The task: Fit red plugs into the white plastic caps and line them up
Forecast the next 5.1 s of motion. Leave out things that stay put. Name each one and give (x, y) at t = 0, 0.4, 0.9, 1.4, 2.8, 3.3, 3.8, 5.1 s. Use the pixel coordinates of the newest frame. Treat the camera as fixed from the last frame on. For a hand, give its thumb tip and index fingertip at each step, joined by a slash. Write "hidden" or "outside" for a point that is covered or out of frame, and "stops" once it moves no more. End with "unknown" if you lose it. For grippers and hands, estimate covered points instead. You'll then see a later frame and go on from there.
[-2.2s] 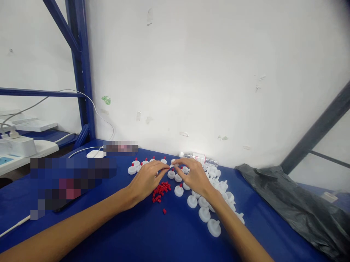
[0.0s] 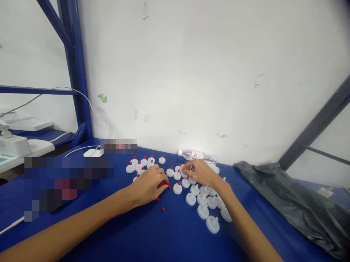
white plastic cap: hidden hidden (198, 172) (186, 164) (170, 172) (196, 160) hidden hidden
white plastic cap: hidden hidden hidden hidden hidden hidden (199, 177) (180, 173)
small red plug: hidden hidden (169, 188) (170, 186) hidden (193, 155) hidden hidden
left hand: (168, 184)/(169, 185) (168, 186)/(170, 186) (170, 190)/(171, 190) (171, 189)/(172, 188) (177, 176)/(178, 167) (171, 184)/(175, 184) (170, 190)/(172, 195) (174, 177)/(177, 178)
right hand: (184, 170)/(183, 174) (196, 164)/(197, 167) (198, 171)/(200, 172) (188, 161)/(191, 163) (172, 176)/(166, 175) (196, 157)/(196, 158) (197, 174)/(197, 177) (175, 177)/(172, 174)

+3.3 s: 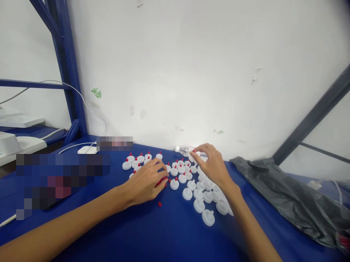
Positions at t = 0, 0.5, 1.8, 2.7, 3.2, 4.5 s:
white plastic cap: hidden (195, 173) (176, 169) (184, 158) hidden hidden
white plastic cap: hidden hidden hidden hidden (204, 164) (180, 164)
small red plug: hidden hidden (170, 169) (183, 155) hidden hidden
left hand: (168, 180)/(172, 180) (167, 186)/(168, 191) (170, 173)/(173, 174) (171, 174)/(176, 166) (169, 181)/(173, 181) (167, 167)/(170, 165)
right hand: (193, 153)/(193, 154) (193, 170)/(194, 172) (172, 173)/(169, 170) (182, 159)/(181, 157) (203, 162)/(201, 163) (179, 167)/(174, 160)

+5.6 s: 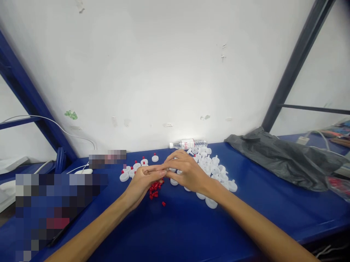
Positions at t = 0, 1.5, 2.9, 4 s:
white plastic cap: (171, 170) (188, 158) hidden hidden
left hand: (167, 172)/(171, 168) (163, 180)/(166, 184) (164, 173)/(162, 173) (165, 170)/(162, 167)
right hand: (163, 173)/(157, 172) (188, 154)/(189, 156) (169, 168)/(160, 161) (165, 172)/(161, 163)

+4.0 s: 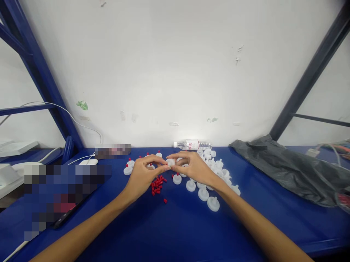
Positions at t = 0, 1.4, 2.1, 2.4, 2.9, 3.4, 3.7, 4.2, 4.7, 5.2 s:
white plastic cap: (171, 162) (192, 152) (192, 159) (192, 159) hidden hidden hidden hidden hidden hidden
white plastic cap: hidden hidden (194, 176) (194, 178) (187, 168) (178, 167) (177, 166) (176, 166) (167, 170) (172, 165)
small red plug: (167, 167) (189, 149) (193, 155) hidden hidden hidden hidden hidden hidden hidden
left hand: (170, 167)/(167, 164) (163, 166)/(165, 168) (159, 166)/(160, 167) (159, 169)/(162, 171) (170, 181)/(175, 179) (167, 169)/(172, 166) (168, 171)/(174, 168) (168, 168)/(172, 167) (172, 168)/(177, 168) (165, 163)/(167, 156)
right hand: (171, 168)/(166, 160) (190, 149)/(189, 151) (193, 161)/(194, 163) (196, 177)/(195, 178) (187, 166)/(187, 165) (177, 169)/(174, 167) (174, 170)/(172, 167) (173, 170)/(171, 167) (167, 173)/(164, 171) (169, 166)/(168, 165)

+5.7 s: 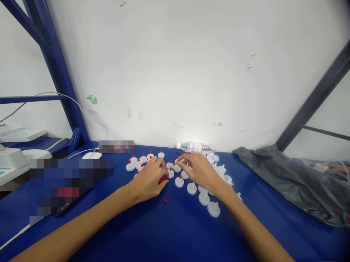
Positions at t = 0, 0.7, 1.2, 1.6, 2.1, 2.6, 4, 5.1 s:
white plastic cap: hidden (186, 171) (177, 167) (171, 167) (171, 169) (175, 173) (171, 184) (171, 184)
white plastic cap: hidden hidden hidden hidden hidden hidden (180, 166) (171, 168)
small red plug: hidden hidden (172, 166) (173, 166) (173, 167) (174, 167) (172, 179) (172, 179)
left hand: (167, 179)/(169, 179) (171, 176)/(171, 178) (173, 163)/(174, 165) (175, 165)/(178, 159) (176, 169)/(177, 164) (167, 167)/(168, 169) (172, 168)/(176, 167) (174, 169)/(178, 159)
right hand: (178, 162)/(177, 164) (188, 170)/(187, 170) (174, 168)/(172, 167) (173, 168)/(166, 164) (173, 170)/(165, 167) (172, 171)/(173, 170) (178, 168)/(178, 167) (172, 170)/(170, 168)

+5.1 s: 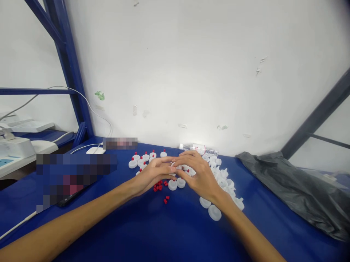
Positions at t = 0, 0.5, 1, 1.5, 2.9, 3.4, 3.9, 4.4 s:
white plastic cap: (205, 202) (205, 202) (205, 202) (205, 202) (182, 168) (181, 168) (175, 168) (181, 164)
small red plug: hidden hidden hidden hidden (176, 168) (175, 167) (178, 164) (181, 161)
left hand: (177, 168)/(181, 160) (178, 166)/(181, 164) (167, 183)/(169, 182) (167, 182)/(168, 184) (174, 172)/(179, 171) (172, 171)/(178, 170) (179, 172)/(183, 162) (176, 166)/(180, 167)
right hand: (175, 169)/(173, 168) (177, 165)/(175, 164) (180, 170)/(178, 170) (182, 173)/(180, 170) (178, 169)/(174, 167) (177, 169)/(174, 168) (177, 170)/(171, 168) (181, 164)/(179, 163)

